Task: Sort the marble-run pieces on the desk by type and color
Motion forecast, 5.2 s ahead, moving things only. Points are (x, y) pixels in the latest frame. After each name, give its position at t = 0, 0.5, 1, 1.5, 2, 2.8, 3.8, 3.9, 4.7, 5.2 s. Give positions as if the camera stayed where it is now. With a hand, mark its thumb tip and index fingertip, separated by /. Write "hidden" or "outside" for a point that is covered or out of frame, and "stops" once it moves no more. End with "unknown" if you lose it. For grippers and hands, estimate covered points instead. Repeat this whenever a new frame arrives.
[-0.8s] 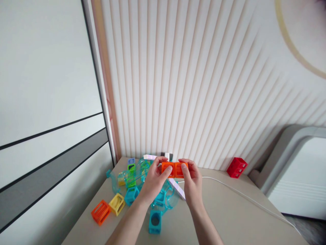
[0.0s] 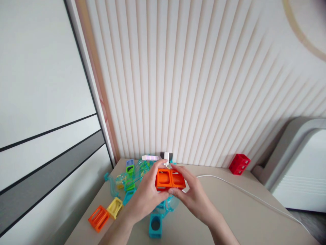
orange cube block: (163, 179) (165, 180) (161, 183) (159, 186) (160, 186) (200, 154) (181, 149) (178, 148) (191, 158) (189, 163)
orange cube block: (177, 180) (179, 183) (176, 189) (175, 191) (175, 191) (194, 167) (181, 164) (178, 163) (180, 166) (176, 168)
orange cube block: (99, 218) (99, 218) (99, 218) (97, 218) (92, 220) (181, 186) (181, 179) (179, 178) (171, 173) (166, 173)
left hand: (168, 189)/(166, 161) (148, 190)/(144, 167) (99, 222)/(97, 204) (99, 222)/(109, 208) (89, 226)/(104, 204) (181, 182)/(172, 160) (179, 169)/(180, 165) (177, 167)/(180, 162) (178, 175)/(173, 162) (177, 174)/(173, 161)
right hand: (170, 189)/(171, 165) (169, 191)/(169, 172) (167, 195)/(167, 174) (165, 198)/(164, 177) (165, 197)/(164, 178) (203, 159)/(197, 158) (188, 166)/(182, 158) (186, 166)/(179, 159) (183, 171)/(178, 163) (182, 177)/(177, 166)

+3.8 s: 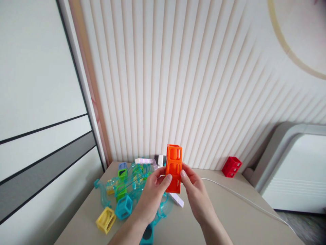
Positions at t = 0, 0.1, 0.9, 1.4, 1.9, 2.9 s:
orange cube block: (174, 152) (172, 151) (184, 162) (183, 167) (181, 174) (173, 174)
orange cube block: (174, 168) (172, 166) (173, 170) (169, 173) (168, 175) (172, 186)
orange cube block: (173, 184) (171, 183) (163, 178) (158, 178) (159, 177) hidden
left hand: (172, 173)/(173, 168) (170, 171)/(173, 166) (171, 180)/(166, 166) (170, 179)/(166, 165) (169, 183)/(167, 170) (172, 189)/(171, 173)
right hand: (181, 170)/(176, 162) (179, 170)/(172, 163) (176, 176)/(171, 166) (174, 182)/(170, 170) (173, 186)/(173, 169) (167, 196)/(169, 171)

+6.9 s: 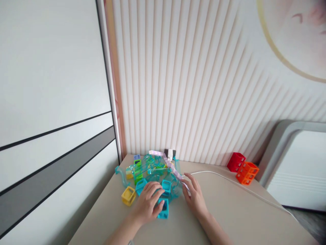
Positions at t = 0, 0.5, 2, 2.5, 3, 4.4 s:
blue cube block: (163, 208) (163, 207) (163, 189) (166, 198) (166, 199) (173, 212)
blue cube block: (166, 186) (166, 186) (181, 184) (181, 184) (182, 185) (176, 194)
left hand: (162, 200)/(166, 193) (170, 217)/(169, 195) (163, 196)/(158, 182) (168, 202)/(165, 183) (169, 202)/(162, 187) (175, 214)/(168, 187)
right hand: (186, 186)/(181, 181) (171, 196)/(165, 186) (182, 192)/(187, 179) (182, 191)/(186, 182) (183, 192)/(186, 183) (178, 202)/(181, 187)

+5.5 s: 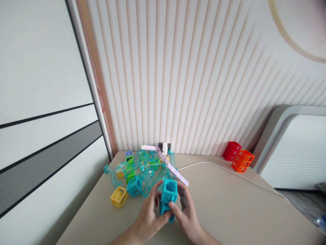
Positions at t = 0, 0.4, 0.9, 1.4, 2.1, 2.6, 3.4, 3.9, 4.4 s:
blue cube block: (167, 210) (166, 210) (166, 210) (165, 210) (164, 202) (167, 194) (166, 162) (171, 168) (171, 170)
blue cube block: (170, 191) (169, 193) (169, 192) (167, 193) (167, 184) (168, 176) (172, 173) (173, 152) (173, 154)
left hand: (169, 210)/(162, 183) (169, 210)/(162, 183) (169, 210)/(162, 183) (168, 210)/(160, 182) (163, 196)/(162, 182) (164, 182)/(168, 176) (160, 171)/(164, 161) (166, 155)/(166, 147) (167, 156)/(168, 152)
right hand: (171, 203)/(174, 185) (172, 204)/(173, 185) (171, 205)/(173, 185) (170, 207)/(171, 186) (172, 194)/(170, 177) (173, 186)/(171, 171) (178, 173)/(170, 167) (178, 163)/(175, 163) (178, 164)/(176, 165)

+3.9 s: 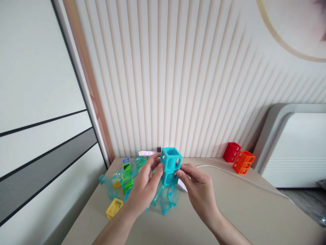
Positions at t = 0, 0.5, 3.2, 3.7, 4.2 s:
blue cube block: (170, 177) (170, 179) hidden hidden (173, 237)
blue cube block: (171, 159) (171, 161) hidden hidden (171, 218)
blue cube block: (128, 197) (128, 197) (132, 194) (131, 192) (144, 178)
left hand: (164, 163)/(164, 154) (165, 164)/(166, 159) (132, 199)/(133, 184) (133, 188)/(131, 182) (145, 173)/(143, 166)

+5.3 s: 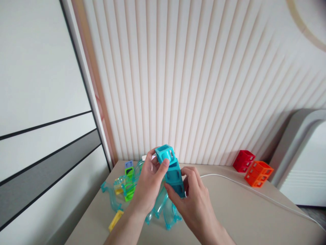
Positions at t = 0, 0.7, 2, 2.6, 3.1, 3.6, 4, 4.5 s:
blue cube block: (177, 189) (173, 202) (176, 202) (247, 206) (285, 211) (281, 208) stops
blue cube block: (173, 173) (176, 185) (180, 185) (253, 200) (291, 206) (287, 203) stops
blue cube block: (166, 156) (177, 165) (184, 165) (259, 192) (297, 199) (293, 196) stops
left hand: (167, 158)/(162, 150) (177, 171)/(176, 156) (177, 173)/(179, 165) unknown
right hand: (170, 182)/(177, 175) (184, 174)/(185, 156) (191, 179)/(182, 166) (255, 203)/(254, 199) (290, 202)/(296, 199) (230, 198)/(229, 183) (168, 164)/(166, 157) (159, 186)/(152, 175)

